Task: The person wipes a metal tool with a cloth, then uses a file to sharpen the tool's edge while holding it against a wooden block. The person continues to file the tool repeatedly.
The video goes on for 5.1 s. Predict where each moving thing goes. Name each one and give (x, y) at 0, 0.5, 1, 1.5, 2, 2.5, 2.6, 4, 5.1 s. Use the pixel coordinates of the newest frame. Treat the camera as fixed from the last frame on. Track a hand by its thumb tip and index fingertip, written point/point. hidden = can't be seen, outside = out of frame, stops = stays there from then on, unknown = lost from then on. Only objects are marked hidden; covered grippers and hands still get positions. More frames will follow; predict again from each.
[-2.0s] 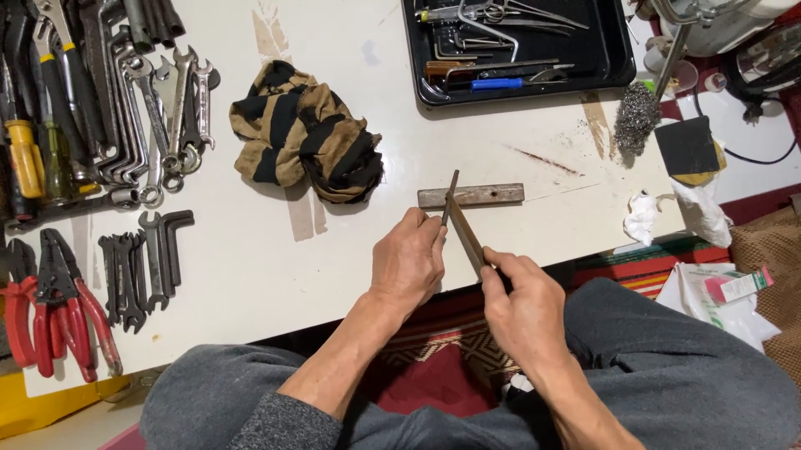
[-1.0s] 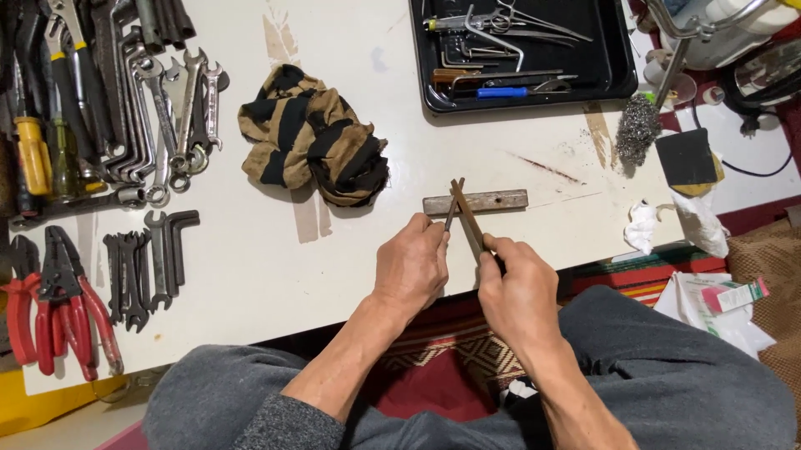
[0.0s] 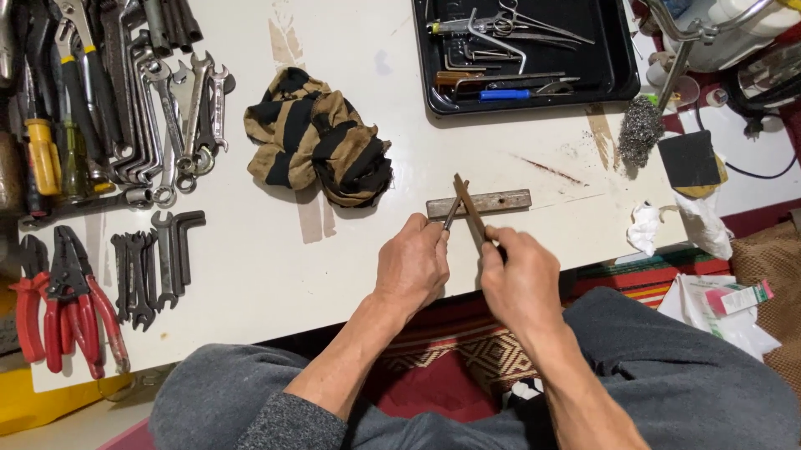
flat metal file: (473, 214) (477, 200) (470, 222) (463, 221) (457, 235) (460, 241) (458, 236) (472, 223) (462, 243)
right hand: (487, 247)/(483, 234) (492, 234)/(490, 222) (482, 259)/(479, 244) (479, 257)/(475, 244) (477, 271)/(472, 256) (484, 281)/(478, 263) (480, 273)/(474, 259) (486, 258)/(482, 243) (483, 274)/(478, 259)

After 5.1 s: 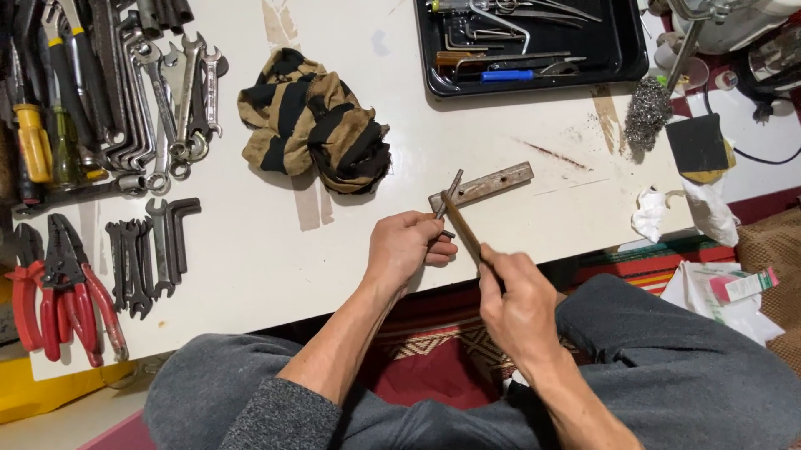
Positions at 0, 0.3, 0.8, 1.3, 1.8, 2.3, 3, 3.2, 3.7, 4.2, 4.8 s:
flat metal file: (463, 230) (462, 231) (459, 237) (457, 232) (450, 219) (458, 227) (463, 209) (469, 190) (473, 195) (471, 207) (478, 190)
right hand: (485, 261)/(480, 247) (483, 265)/(477, 248) (483, 269)/(478, 252) (481, 262)/(473, 247) (474, 248)/(466, 235) (484, 262)/(477, 247) (484, 240)/(480, 228) (487, 222)/(482, 211) (492, 227)/(487, 215) (490, 238)/(484, 226) (495, 227)/(490, 216)

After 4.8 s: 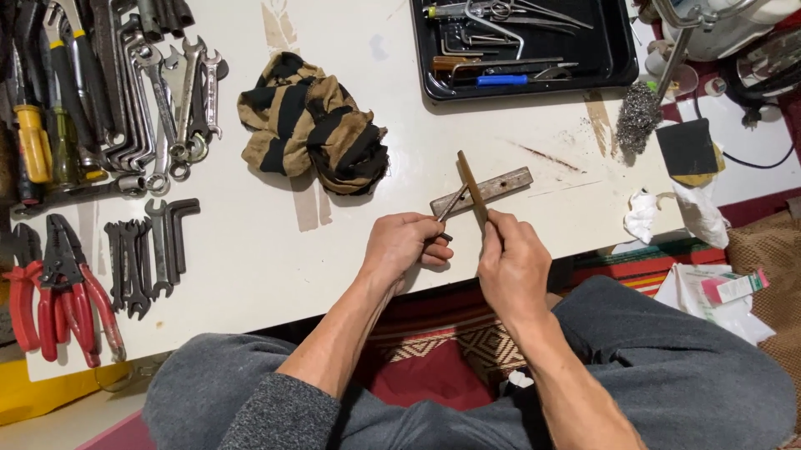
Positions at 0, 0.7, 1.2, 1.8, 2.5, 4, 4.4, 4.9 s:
flat metal file: (473, 191) (457, 228) (455, 233) (456, 226) (463, 201) (473, 204) (454, 222) (452, 209)
left hand: (439, 228)/(440, 225) (439, 228)/(439, 225) (436, 229)/(438, 228) (437, 228)/(439, 225) (437, 226)/(439, 223) (432, 232)/(436, 213) (428, 227)/(432, 219) (423, 230)/(426, 228)
right hand: (490, 227)/(485, 217) (478, 256)/(472, 245) (478, 261)/(471, 249) (476, 254)/(470, 243) (481, 234)/(475, 223) (488, 238)/(484, 226) (473, 258)/(470, 243) (469, 247)/(468, 231)

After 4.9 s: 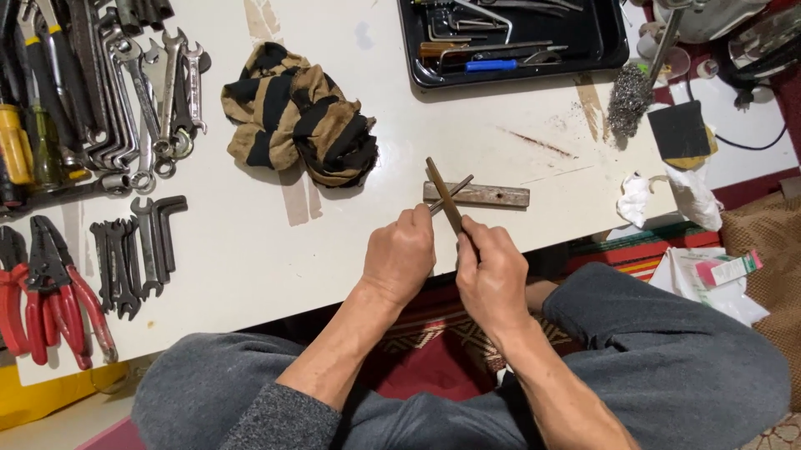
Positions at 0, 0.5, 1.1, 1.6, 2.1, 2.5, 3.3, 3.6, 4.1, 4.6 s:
flat metal file: (446, 199) (438, 210) (440, 216) (464, 199) (461, 219) (463, 203) (472, 200) (461, 207) (471, 190) (473, 192)
left hand: (417, 221)/(420, 219) (414, 223)/(420, 224) (414, 223)/(420, 222) (418, 224)/(422, 229) (421, 223)/(424, 230) (421, 224)/(423, 230) (429, 225)/(430, 234) stops
right hand: (463, 237)/(462, 221) (458, 246)/(455, 230) (460, 250)/(457, 237) (481, 236)/(480, 222) (476, 252)/(476, 235) (476, 240)/(475, 226) (481, 242)/(481, 227) (475, 243)/(474, 229) (482, 230)/(482, 217) (481, 232)/(481, 219)

